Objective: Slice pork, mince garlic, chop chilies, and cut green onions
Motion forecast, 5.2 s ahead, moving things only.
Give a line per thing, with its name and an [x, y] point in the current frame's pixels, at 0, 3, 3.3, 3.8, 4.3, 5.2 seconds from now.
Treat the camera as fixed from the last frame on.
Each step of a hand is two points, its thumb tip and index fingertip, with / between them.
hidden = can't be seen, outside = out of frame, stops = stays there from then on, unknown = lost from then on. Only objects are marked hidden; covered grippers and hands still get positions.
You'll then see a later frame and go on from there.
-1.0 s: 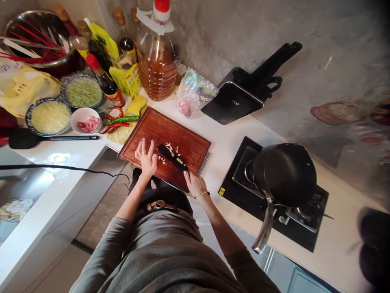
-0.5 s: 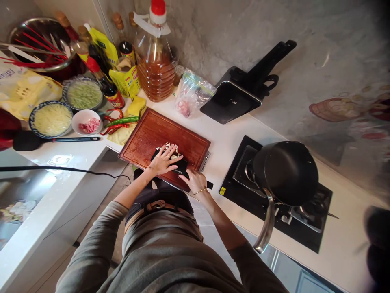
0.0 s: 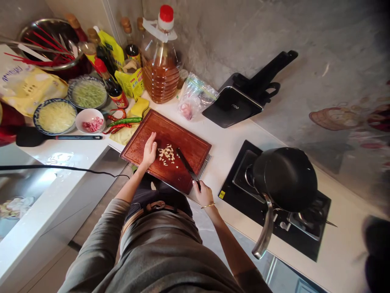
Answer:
black cleaver: [187, 166] hidden [174, 160] [175, 160] [176, 165] [180, 149]
left hand: [156, 143]/[157, 134] [157, 159]/[159, 156] [156, 158]/[158, 154] [154, 158]/[157, 155] [153, 158]/[156, 155] [153, 168]/[153, 168]

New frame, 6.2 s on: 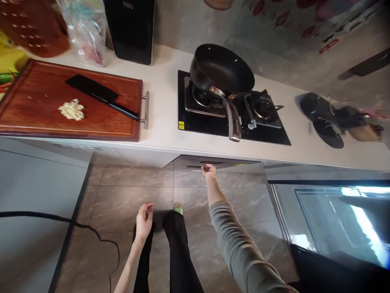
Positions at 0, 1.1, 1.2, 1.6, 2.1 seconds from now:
black dish drawer with large plates: [204, 168] [199, 171] [199, 172] [203, 184] [205, 192]
left hand: [151, 207]/[153, 204] [184, 177]/[186, 177] [184, 177]/[185, 176] [181, 176]/[182, 174] [180, 178]/[178, 176]
right hand: [208, 158]/[206, 158] [197, 165]/[198, 166] [197, 165]/[198, 166] [197, 184]/[200, 187] [198, 191]/[199, 193]

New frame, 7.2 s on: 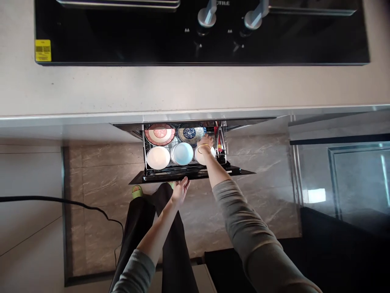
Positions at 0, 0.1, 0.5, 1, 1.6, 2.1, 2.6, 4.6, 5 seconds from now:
black dish drawer with bowls: [191, 174] [192, 174] [189, 174] [186, 174] [185, 182] [184, 193] [198, 241] hidden hidden
pink patterned dish: [160, 133] [160, 133] [161, 134] [164, 136] [197, 192] [223, 252] [173, 270] outside outside
right hand: [198, 140]/[197, 137] [196, 136]/[195, 134] [171, 135]/[174, 136] [174, 141]/[173, 142] [213, 209]/[218, 208] outside/[267, 272] outside/[252, 262] outside outside

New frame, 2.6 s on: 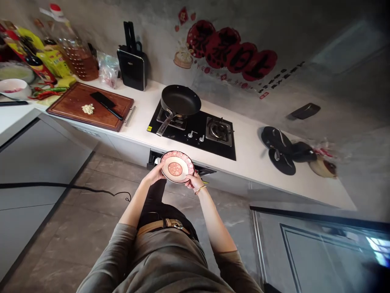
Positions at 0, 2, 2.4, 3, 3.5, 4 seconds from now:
black cleaver: [106, 104] [105, 102] [105, 98] [98, 117] [92, 112] [83, 90]
chopped garlic: [88, 108] [88, 108] [88, 108] [88, 108] [94, 106] [85, 84]
pink patterned dish: [177, 167] [49, 88] [76, 83] [85, 85] stops
left hand: [163, 161]/[170, 161] [41, 96]/[38, 92] [66, 85]/[66, 82] [67, 83]/[73, 86] [88, 97]/[97, 98] [88, 81]/[91, 80]
right hand: [184, 176]/[186, 174] [113, 115]/[117, 111] [107, 111]/[111, 114] [90, 126]/[88, 135] [81, 119]/[80, 128] [76, 98]/[75, 107]

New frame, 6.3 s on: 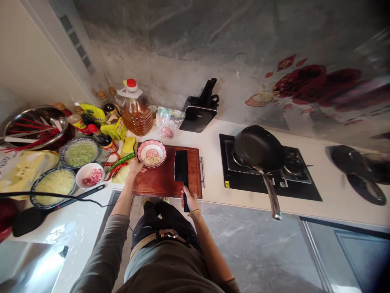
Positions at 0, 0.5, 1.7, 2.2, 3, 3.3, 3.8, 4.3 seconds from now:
black cleaver: [182, 172] [202, 179] [175, 166] [172, 168] [177, 181] [176, 175] [180, 168] [173, 166]
chopped garlic: hidden [196, 146] [205, 145] stops
pink patterned dish: hidden [197, 141] [208, 142] stops
long green chili: [120, 162] [120, 162] [120, 162] [125, 156] [153, 181] [153, 181] [153, 181] [144, 189]
red chilies: [113, 167] [113, 167] [113, 167] [113, 167] [113, 167] [120, 164] [143, 164] [154, 180]
right hand: [183, 185]/[183, 193] [203, 193]/[197, 201] [183, 181]/[185, 182] [176, 186]/[179, 184] [182, 192]/[183, 190] [183, 191]/[184, 190] [185, 182]/[188, 180] [180, 176]/[183, 173]

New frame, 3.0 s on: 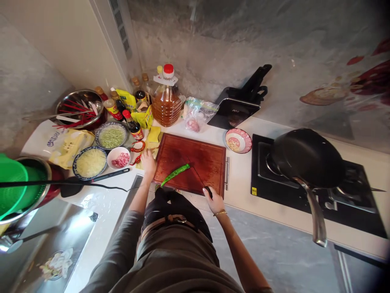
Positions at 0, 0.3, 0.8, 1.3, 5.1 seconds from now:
black cleaver: [199, 177] [198, 171] [202, 165] [196, 161] [167, 194]
long green chili: [175, 173] [175, 173] [175, 173] [165, 179] [47, 254]
red chilies: [138, 151] [144, 151] [168, 155] [177, 173] [19, 288]
left hand: [154, 158]/[153, 151] [147, 153]/[143, 149] [163, 158]/[162, 153] [175, 175]/[173, 170] [51, 265]/[47, 259]
right hand: [204, 190]/[204, 188] [205, 189]/[205, 187] [207, 180]/[210, 179] [203, 173]/[205, 171] [92, 231]/[92, 227]

